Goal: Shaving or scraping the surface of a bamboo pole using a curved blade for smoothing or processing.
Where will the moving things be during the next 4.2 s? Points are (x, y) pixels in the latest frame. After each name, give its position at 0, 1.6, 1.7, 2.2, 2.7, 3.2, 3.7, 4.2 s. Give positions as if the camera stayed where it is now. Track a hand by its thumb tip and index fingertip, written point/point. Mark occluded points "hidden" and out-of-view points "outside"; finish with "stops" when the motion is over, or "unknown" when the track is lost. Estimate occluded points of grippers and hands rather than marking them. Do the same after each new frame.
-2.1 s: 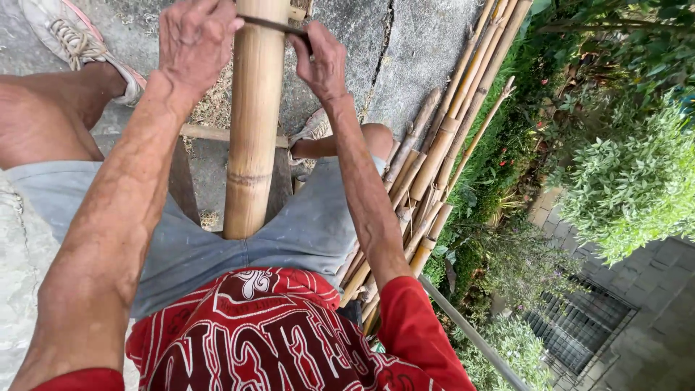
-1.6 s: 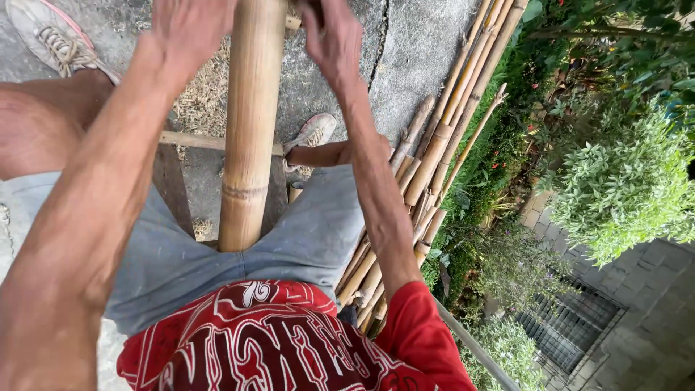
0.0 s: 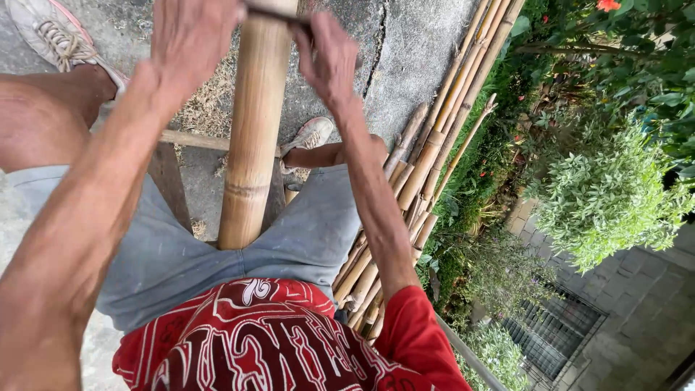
curved dark sickle blade: (276, 14) (269, 54) (263, 98) (239, 184) (252, 109) (238, 179) (248, 127) (244, 171)
right hand: (298, 32)/(302, 32) (292, 62)/(296, 57) (282, 106)/(286, 99) (261, 188)/(266, 185) (271, 118)/(275, 117) (257, 182)/(261, 181) (268, 133)/(273, 133) (260, 170)/(267, 169)

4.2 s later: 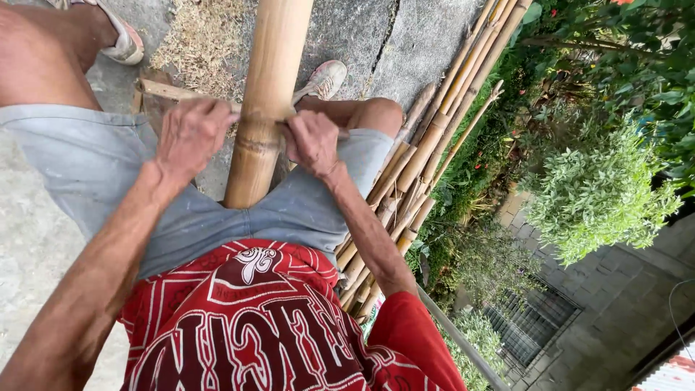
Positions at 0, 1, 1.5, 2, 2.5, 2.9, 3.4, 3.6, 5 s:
curved dark sickle blade: (265, 122) (339, 16) outside (334, 0) (269, 91) (258, 93) (253, 135) (253, 148) (249, 148)
thick tan bamboo pole: (268, 96) (268, 96) (268, 88) (257, 84) (254, 125) stops
left hand: (235, 117)/(227, 111) outside (260, 146)/(269, 130) (270, 138)/(244, 122) (264, 138)/(243, 103) (255, 115)/(255, 122) (210, 142)/(207, 122) (216, 152)/(218, 142) (208, 150)/(210, 145)

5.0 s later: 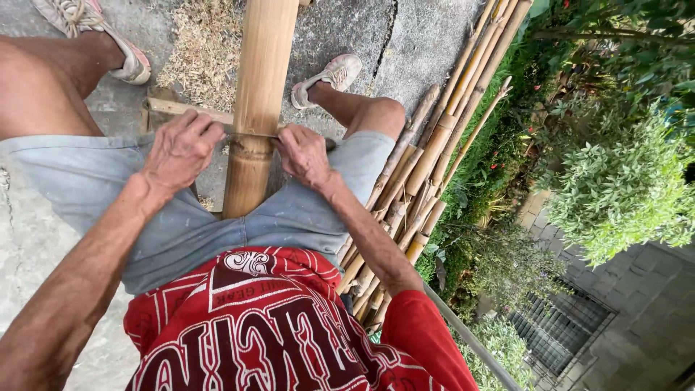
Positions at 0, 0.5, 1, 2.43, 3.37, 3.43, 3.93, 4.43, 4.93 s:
curved dark sickle blade: (254, 135) outside (268, 53) outside (334, 6) (358, 4) outside (305, 19) (264, 142)
right hand: (279, 140)/(283, 137) outside/(314, 2) (293, 63)/(297, 61) (298, 9)/(303, 9) (325, 13)/(328, 13) (343, 0)/outside outside (321, 45)/(328, 40) (288, 145)/(289, 138)

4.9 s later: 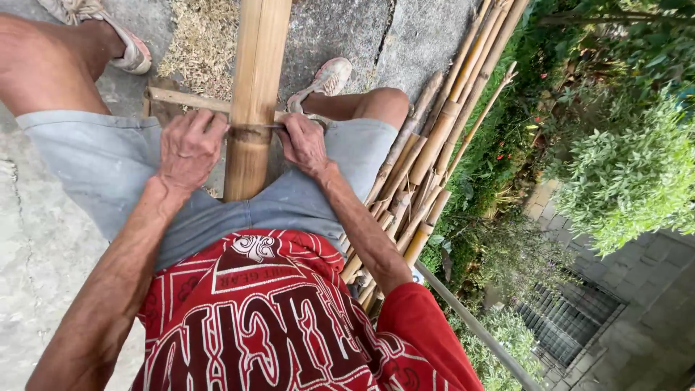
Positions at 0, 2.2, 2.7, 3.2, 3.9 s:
curved dark sickle blade: (256, 126) outside (252, 129) (282, 8) (262, 68)
right hand: (281, 130)/(282, 122) (313, 14)/(310, 15) (273, 133)/(275, 129) (301, 19)/(309, 29) (289, 74)/(289, 74)

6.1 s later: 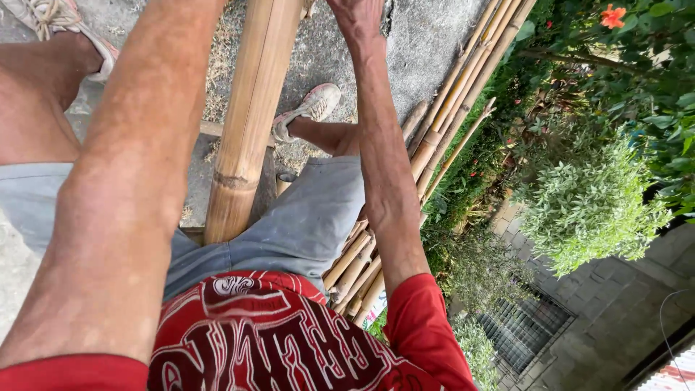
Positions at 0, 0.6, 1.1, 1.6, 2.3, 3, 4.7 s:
curved dark sickle blade: hidden (238, 154) (271, 11) outside (314, 27) (265, 134) (276, 152)
thick tan bamboo pole: (251, 115) (251, 115) (251, 115) (251, 115) (255, 112) (257, 95) (257, 95)
left hand: (246, 4)/(238, 6) (211, 151)/(203, 147) (244, 4)/(230, 3) unknown
right hand: outside/(345, 1) (261, 158)/(265, 156) (295, 14)/(305, 23) outside (325, 64)/(331, 67) (283, 138)/(289, 137) (297, 155)/(300, 150)

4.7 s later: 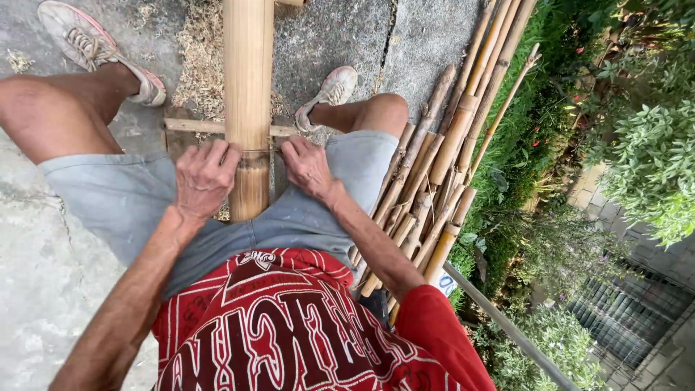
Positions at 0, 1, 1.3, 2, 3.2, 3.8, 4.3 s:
curved dark sickle blade: (258, 151) hidden hidden (269, 115) hidden (251, 87) outside
right hand: (285, 152)/(285, 146) outside outside (295, 123)/(291, 116) outside/(315, 1) (276, 94)/(274, 91) outside

